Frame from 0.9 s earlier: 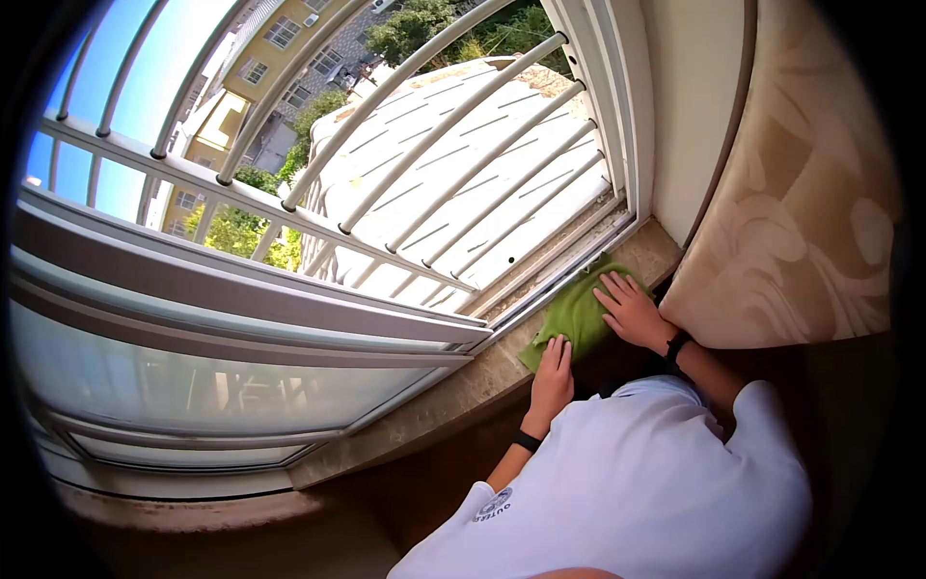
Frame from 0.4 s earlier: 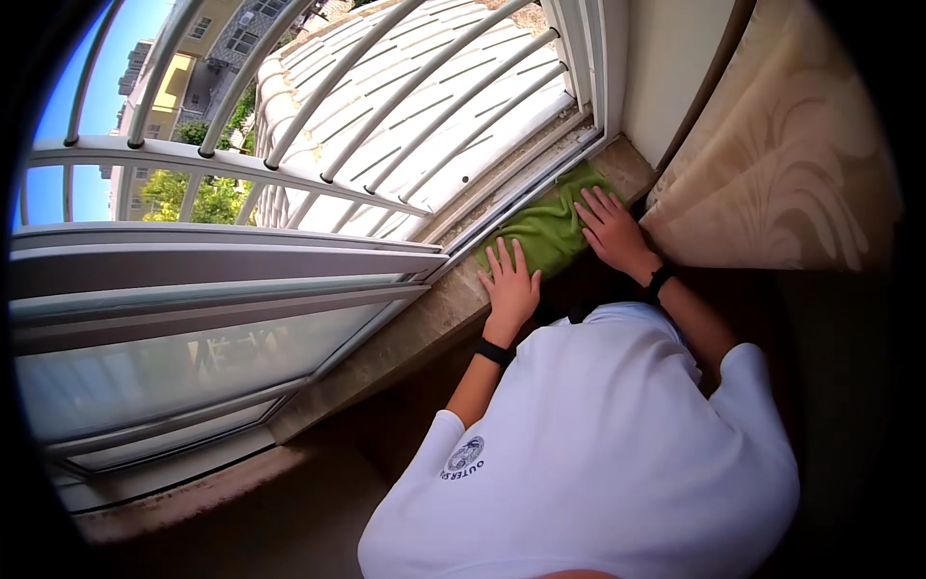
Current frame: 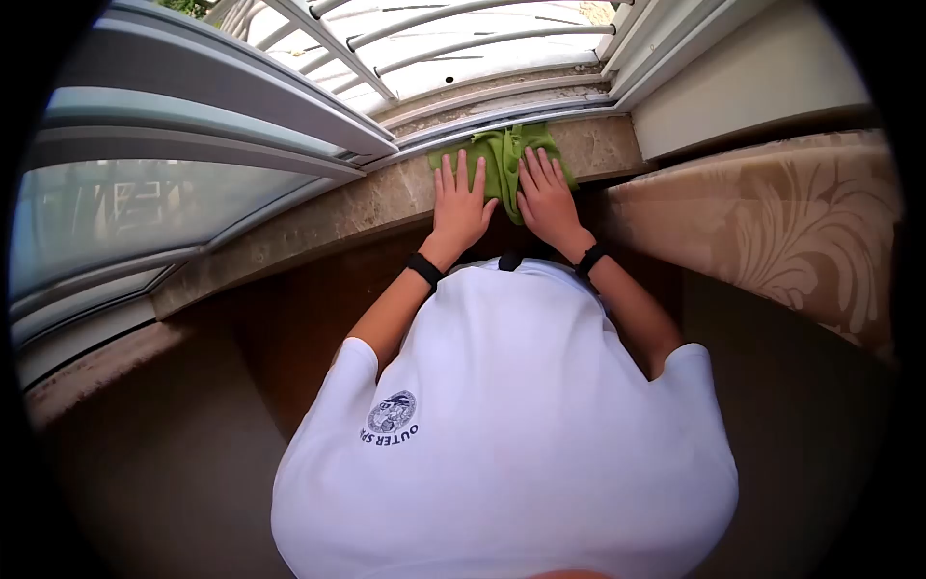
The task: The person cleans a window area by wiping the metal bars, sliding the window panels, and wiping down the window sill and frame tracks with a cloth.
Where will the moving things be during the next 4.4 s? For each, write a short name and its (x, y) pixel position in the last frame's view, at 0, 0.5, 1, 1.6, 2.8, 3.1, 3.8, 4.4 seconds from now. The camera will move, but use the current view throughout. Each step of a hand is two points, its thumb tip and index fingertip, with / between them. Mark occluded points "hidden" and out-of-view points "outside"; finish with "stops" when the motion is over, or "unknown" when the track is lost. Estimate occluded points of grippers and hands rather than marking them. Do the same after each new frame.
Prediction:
green cleaning cloth: (501, 162) (389, 204) (324, 223) (253, 248) (376, 194) (397, 181) (434, 159) outside
left hand: (492, 199)/(480, 160) (381, 214)/(360, 206) (304, 231)/(285, 226) (245, 254)/(231, 251) (364, 203)/(334, 204) (392, 195)/(361, 186) (461, 168)/(427, 144) outside
right hand: (522, 192)/(523, 161) (432, 225)/(409, 208) (363, 242)/(337, 216) (286, 271)/(263, 248) (432, 216)/(399, 190) (441, 213)/(412, 189) (461, 175)/(430, 156) unknown

